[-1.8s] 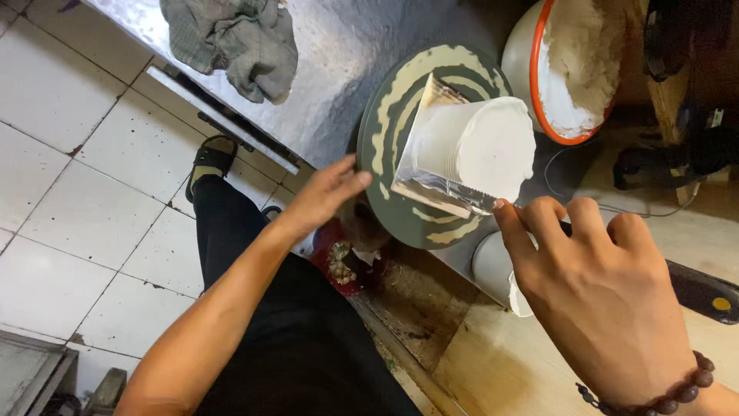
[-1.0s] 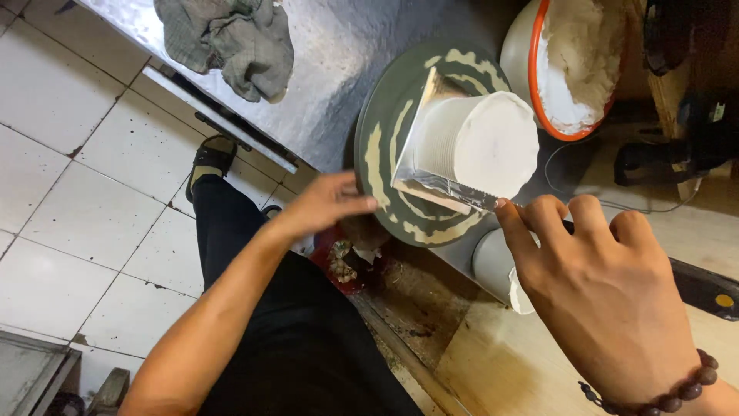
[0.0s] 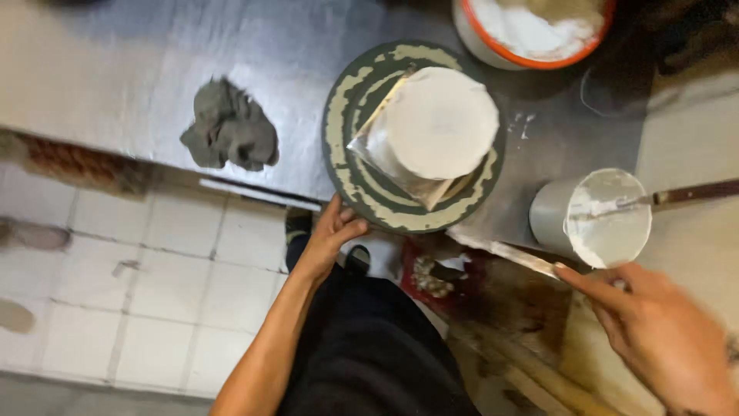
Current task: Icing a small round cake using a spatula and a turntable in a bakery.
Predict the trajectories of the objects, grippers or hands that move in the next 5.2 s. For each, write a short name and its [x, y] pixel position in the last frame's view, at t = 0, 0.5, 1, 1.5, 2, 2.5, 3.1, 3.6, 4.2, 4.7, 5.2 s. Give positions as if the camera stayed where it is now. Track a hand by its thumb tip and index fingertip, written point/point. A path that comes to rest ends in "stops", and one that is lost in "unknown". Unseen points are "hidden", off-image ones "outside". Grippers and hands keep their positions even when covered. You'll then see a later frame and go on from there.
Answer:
green cake turntable: [413, 138] [429, 147] [429, 147] [429, 141] [442, 145] [451, 149] [444, 149] [450, 151] stops
white iced cake on foil board: [431, 127] [435, 135] [435, 135] [438, 131] [449, 136] [458, 138] stops
black-handled icing spatula: [554, 270] [579, 300] [580, 377] [489, 267] [488, 252] [498, 254] [494, 248] [493, 248] [494, 253] [496, 252] [510, 268]
left hand: [364, 225]/[354, 182] [518, 300]/[527, 269] [498, 295]/[501, 280] [356, 195]/[358, 204] [347, 185]/[359, 191] [353, 192]/[366, 199] [349, 182]/[354, 181] [352, 186]/[357, 176] [329, 160]/[334, 149] [323, 165]/[320, 150] [344, 184]/[348, 169]
right hand: [594, 302]/[563, 267] [562, 332]/[586, 312] [569, 410]/[585, 404] [508, 293]/[509, 282] [511, 276]/[513, 267] [512, 269]/[514, 262] [513, 268]/[515, 261] [515, 271]/[517, 263] [514, 274]/[517, 265] [515, 274]/[518, 265] [528, 296]/[533, 287]

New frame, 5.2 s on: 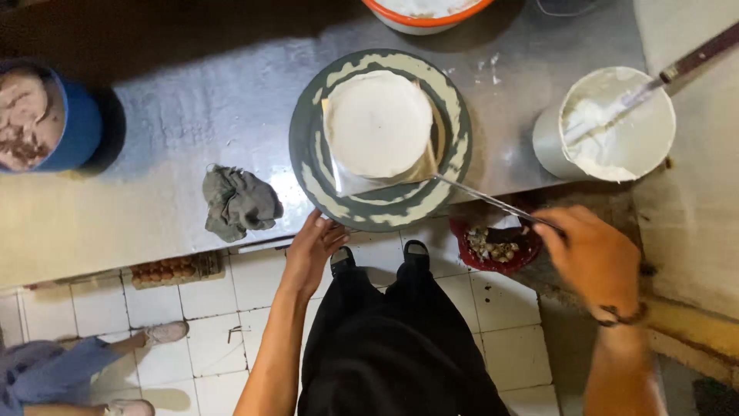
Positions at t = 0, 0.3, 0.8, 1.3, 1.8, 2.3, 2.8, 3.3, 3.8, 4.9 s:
green cake turntable: [380, 140] [381, 144] [384, 139] [383, 139] [385, 143] [384, 140] [382, 142] [357, 140] [359, 143] [385, 147]
white iced cake on foil board: [378, 128] [380, 132] [387, 125] [385, 128] [383, 132] [383, 132] [383, 132] [364, 130] [362, 133] [385, 135]
black-handled icing spatula: [506, 208] [602, 233] [532, 201] [500, 164] [474, 155] [443, 158] [589, 215] [606, 163] [576, 266] [445, 170]
left hand: [316, 220]/[324, 202] [329, 218]/[338, 203] [321, 191]/[320, 179] [302, 163]/[298, 148] [319, 187]/[314, 169] [321, 187]/[317, 170] [311, 194]/[316, 185] [298, 199]/[318, 194] [318, 206]/[327, 205] [318, 191]/[317, 176]
right hand: [538, 225]/[541, 213] [614, 266]/[604, 262] [533, 258]/[548, 225] [513, 210]/[512, 174] [489, 203]/[485, 170] [460, 207]/[453, 173] [576, 237]/[576, 211] [574, 207]/[608, 176] [569, 322]/[582, 280] [450, 229]/[451, 191]

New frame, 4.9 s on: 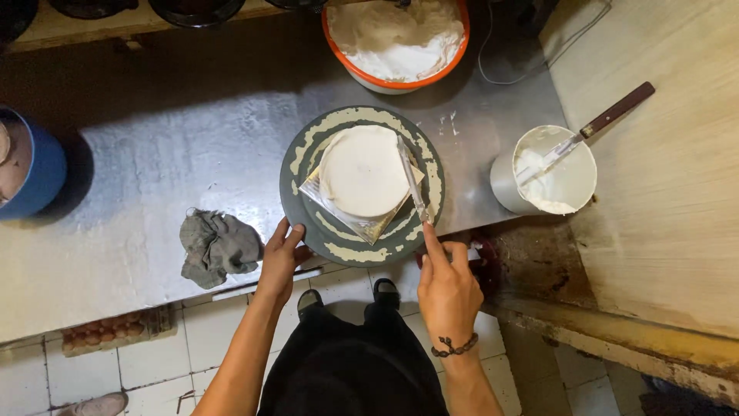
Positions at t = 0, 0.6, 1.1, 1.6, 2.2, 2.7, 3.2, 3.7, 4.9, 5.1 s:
black-handled icing spatula: [420, 206] [397, 246] [550, 235] [572, 280] [446, 208] [427, 202] [411, 204] [532, 230] [518, 245] [518, 292]
left hand: [300, 226]/[297, 212] [304, 227]/[306, 215] [298, 237]/[311, 235] [295, 232]/[303, 226] [302, 225]/[299, 211] [305, 228]/[301, 213] [308, 230]/[304, 214] [379, 289]/[394, 283] [411, 282]/[422, 278] [379, 286]/[391, 282]
right hand: [427, 258]/[427, 224] [416, 293]/[409, 256] [540, 268]/[553, 242] [564, 332]/[580, 304] [453, 259]/[457, 230] [435, 248]/[435, 220] [420, 255]/[421, 222] [516, 272]/[532, 247] [523, 267]/[521, 248] [530, 307]/[528, 285]

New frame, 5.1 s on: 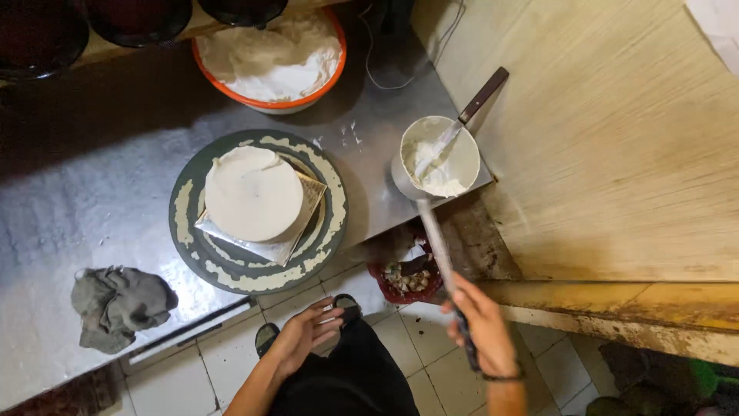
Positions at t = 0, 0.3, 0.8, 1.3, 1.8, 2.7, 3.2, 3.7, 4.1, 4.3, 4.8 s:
black-handled icing spatula: [447, 280] [444, 243] [420, 269] [340, 213] [324, 221] [436, 206] [457, 240] [466, 263] [421, 235] [373, 210] [333, 208]
left hand: [318, 308]/[333, 301] [318, 306]/[332, 297] [242, 287]/[255, 282] [226, 276]/[223, 260] [230, 275]/[228, 259] [283, 294]/[297, 285] [421, 229]/[423, 201] [377, 263]/[383, 249] [246, 279]/[260, 277] [228, 277]/[224, 262] [224, 276]/[217, 260]
right hand: [459, 290]/[456, 271] [450, 269]/[451, 251] [429, 303]/[427, 272] [358, 260]/[351, 229] [340, 265]/[332, 234] [431, 249]/[439, 220] [462, 283]/[463, 247] [472, 285]/[471, 269] [434, 281]/[433, 246] [391, 256]/[389, 224] [357, 252]/[345, 222]

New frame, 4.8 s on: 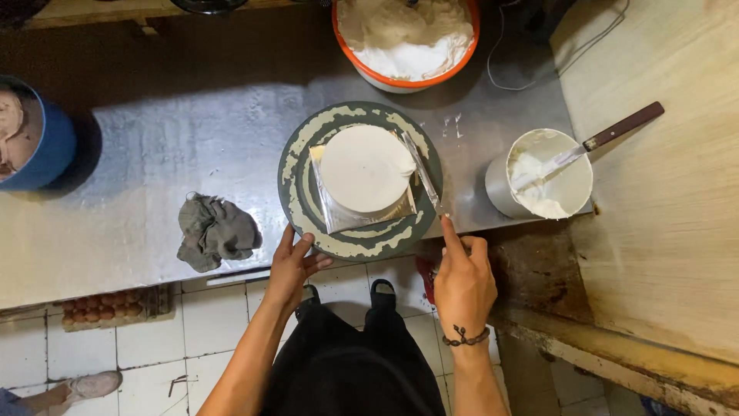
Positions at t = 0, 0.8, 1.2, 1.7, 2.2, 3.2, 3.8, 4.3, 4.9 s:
black-handled icing spatula: [435, 201] [416, 199] [384, 222] [558, 225] [564, 314] [432, 194] [380, 236] [433, 186] [372, 250]
left hand: [308, 235]/[302, 217] [314, 235]/[306, 217] [311, 235]/[305, 218] [437, 280]/[446, 260] [496, 240]/[500, 218] [309, 230]/[304, 215] [293, 214]/[287, 199] [297, 221]/[287, 203] [300, 225]/[295, 207]
right hand: [446, 252]/[444, 219] [425, 255]/[423, 220] [409, 264]/[403, 228] [543, 266]/[564, 237] [578, 369]/[577, 331] [441, 243]/[439, 209] [399, 275]/[388, 238] [444, 234]/[437, 201] [404, 291]/[390, 258]

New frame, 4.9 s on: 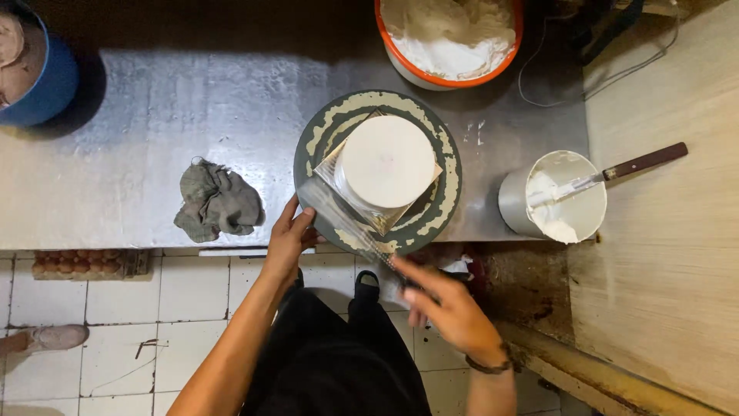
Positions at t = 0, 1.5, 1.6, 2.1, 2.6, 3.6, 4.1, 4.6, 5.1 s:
green cake turntable: [376, 173] [383, 173] [383, 173] [370, 163] [369, 168] [354, 162] stops
white iced cake on foil board: [386, 163] [386, 163] [386, 163] [372, 149] [378, 158] [372, 156] stops
black-handled icing spatula: [375, 248] [467, 199] [468, 181] stops
grey cloth: [218, 201] [325, 266] [367, 298] [432, 287] [405, 229] [365, 254] [387, 209] [348, 215] [364, 212]
left hand: [307, 212]/[303, 192] [323, 288]/[325, 285] [356, 306]/[360, 305] [310, 241]/[320, 228] [317, 216]/[308, 203] [358, 233]/[347, 222] [318, 211]/[312, 203] [357, 240]/[358, 234] [328, 221]/[323, 214]
right hand: [408, 297]/[397, 261] [456, 243]/[459, 226] [418, 290]/[413, 262] [442, 268]/[429, 267] [411, 206]/[414, 197] [375, 235]/[376, 226] [396, 218]/[396, 196] [357, 233]/[354, 206] [368, 228]/[370, 207]

